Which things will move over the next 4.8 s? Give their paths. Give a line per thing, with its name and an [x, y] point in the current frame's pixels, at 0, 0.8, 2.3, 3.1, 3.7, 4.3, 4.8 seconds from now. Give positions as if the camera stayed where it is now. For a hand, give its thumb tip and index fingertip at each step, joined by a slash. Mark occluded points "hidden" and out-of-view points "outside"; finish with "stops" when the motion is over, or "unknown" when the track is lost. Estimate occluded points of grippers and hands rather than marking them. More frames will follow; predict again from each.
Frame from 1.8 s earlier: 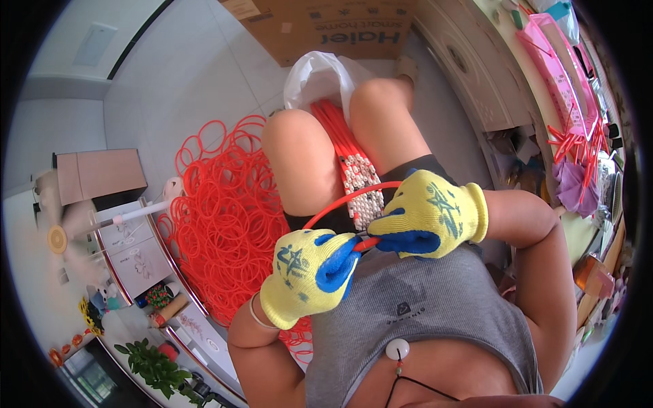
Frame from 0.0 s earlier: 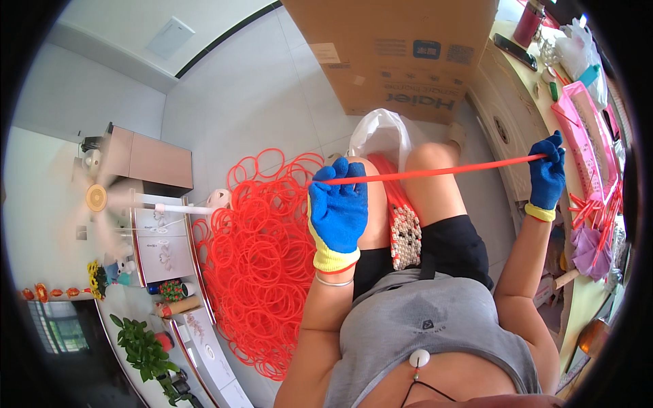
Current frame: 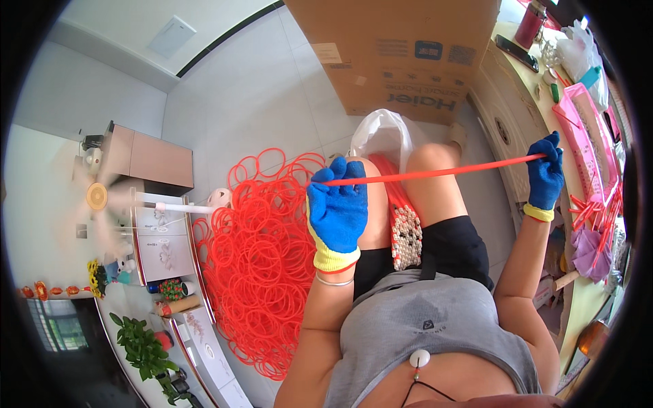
red plastic tube: [434, 172] [408, 228] [402, 229] hidden hidden hidden hidden
left hand: [311, 191]/[322, 169] [387, 280]/[389, 269] [400, 276]/[400, 260] [289, 258]/[280, 249] [341, 237]/[333, 224] [341, 237]/[337, 221] [375, 213]/[395, 194]
right hand: [559, 149]/[554, 133] [432, 276]/[418, 259] [433, 284]/[418, 270] [405, 214]/[395, 209] [403, 209]/[393, 207] [406, 207]/[394, 199] unknown

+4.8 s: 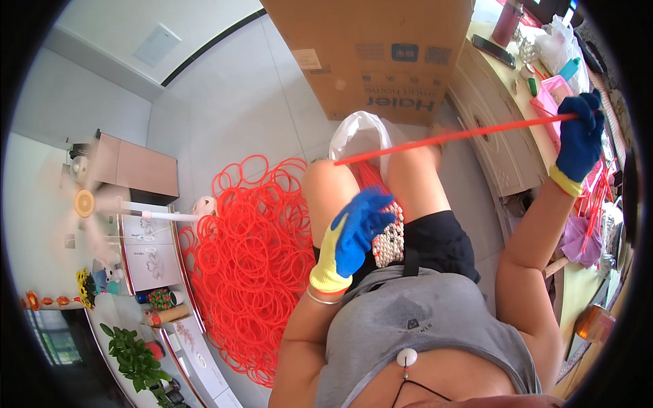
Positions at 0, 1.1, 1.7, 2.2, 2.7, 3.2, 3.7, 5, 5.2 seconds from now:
red plastic tube: [464, 134] [384, 219] [386, 219] [382, 216] [381, 216] [303, 180] [261, 206] [362, 178] [358, 150]
left hand: [353, 208]/[373, 190] [369, 274]/[372, 258] [371, 270]/[376, 256] [373, 267]/[377, 258] [378, 266]/[380, 258] [236, 247]/[260, 252] [215, 268]/[229, 264] [298, 214]/[299, 192] [282, 205]/[281, 185]
right hand: [597, 116]/[595, 97] [413, 267]/[401, 253] [414, 262]/[399, 247] [419, 279]/[405, 270] [412, 272]/[401, 265] [407, 209]/[387, 197] [399, 191]/[387, 181] [379, 198]/[362, 181] [372, 176]/[356, 169]

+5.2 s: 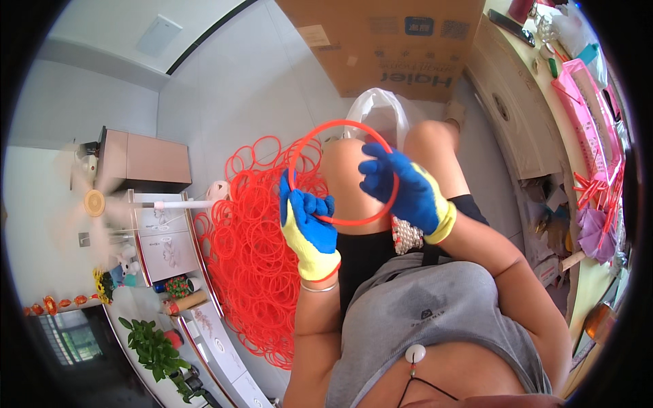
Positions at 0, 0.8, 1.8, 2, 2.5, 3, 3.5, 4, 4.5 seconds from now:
red plastic tube: hidden hidden [443, 136] [424, 138] [435, 238] [404, 203] [404, 204] [401, 205] [257, 206]
left hand: [293, 194]/[292, 172] [244, 259]/[238, 253] [320, 173]/[336, 147] [287, 179]/[297, 157] [281, 349]/[287, 347] [386, 274]/[388, 257] [388, 267]/[394, 254] [397, 263]/[400, 248] [248, 248]/[241, 239]
right hand: [388, 161]/[371, 153] [418, 187]/[401, 178] [577, 120]/[574, 101] [550, 115]/[546, 99] [607, 228]/[604, 235] [435, 265]/[425, 246] [437, 268]/[423, 252] [437, 267]/[419, 262] [423, 190]/[407, 171]

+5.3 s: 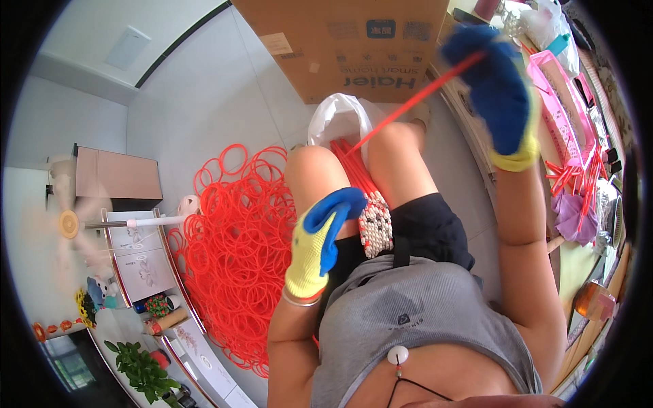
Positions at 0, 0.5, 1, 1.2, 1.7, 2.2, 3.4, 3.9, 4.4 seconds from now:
red plastic tube: [413, 101] [418, 136] [405, 139] [385, 153] [375, 225] [374, 219] [380, 250] [376, 231] [376, 220]
left hand: [336, 217]/[343, 197] [270, 175]/[281, 157] [248, 196]/[255, 179] [238, 200]/[243, 185] [275, 316]/[277, 310] [357, 273]/[357, 261] [238, 263]/[256, 262] [358, 279]/[362, 262] [362, 276]/[368, 257]
right hand: [501, 59]/[480, 39] [549, 117]/[541, 99] [520, 107]/[513, 92] [515, 106]/[511, 98] [556, 228]/[529, 233] [406, 263]/[389, 251] [454, 149]/[436, 168] [418, 265]/[397, 250] [411, 270]/[389, 249]

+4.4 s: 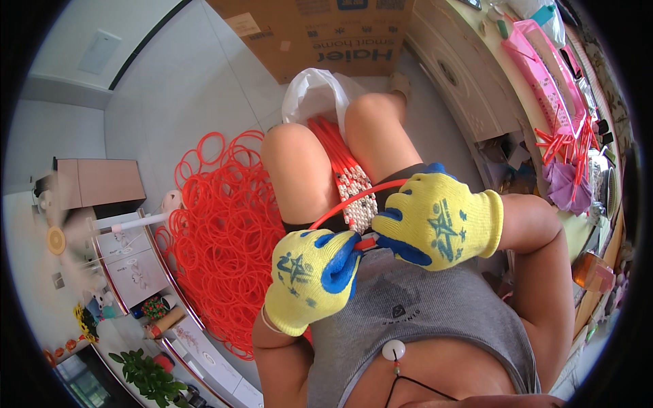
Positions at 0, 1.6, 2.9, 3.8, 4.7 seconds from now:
red plastic tube: [359, 196] [324, 204] [317, 230] [329, 187] [331, 181]
left hand: [348, 258]/[353, 237] [311, 258]/[319, 238] [184, 284]/[206, 284] [330, 257]/[329, 239] [341, 246]/[345, 229]
right hand: [401, 248]/[376, 226] [404, 240]/[377, 231] [413, 116]/[414, 148] [387, 245]/[361, 224] [382, 247]/[354, 226]

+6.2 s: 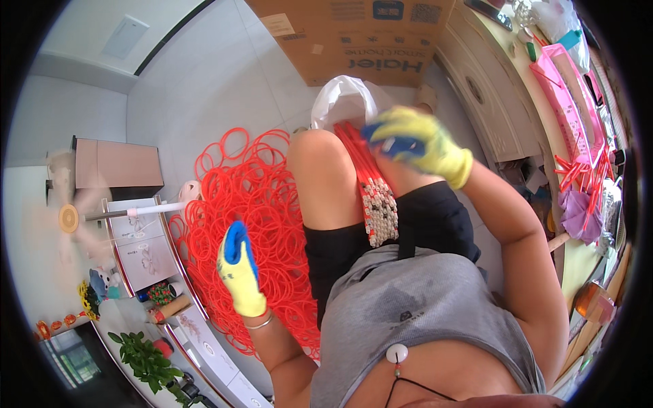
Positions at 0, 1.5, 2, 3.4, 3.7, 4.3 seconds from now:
left hand: [243, 239]/[236, 226] [354, 282]/[356, 262] [362, 262]/[366, 246] [270, 237]/[262, 223] [300, 222]/[294, 205] [319, 208]/[317, 192]
right hand: [395, 155]/[378, 138] [436, 255]/[419, 235] [410, 258]/[398, 235] [388, 189]/[374, 184] [396, 202]/[381, 192] [457, 81]/[440, 63]

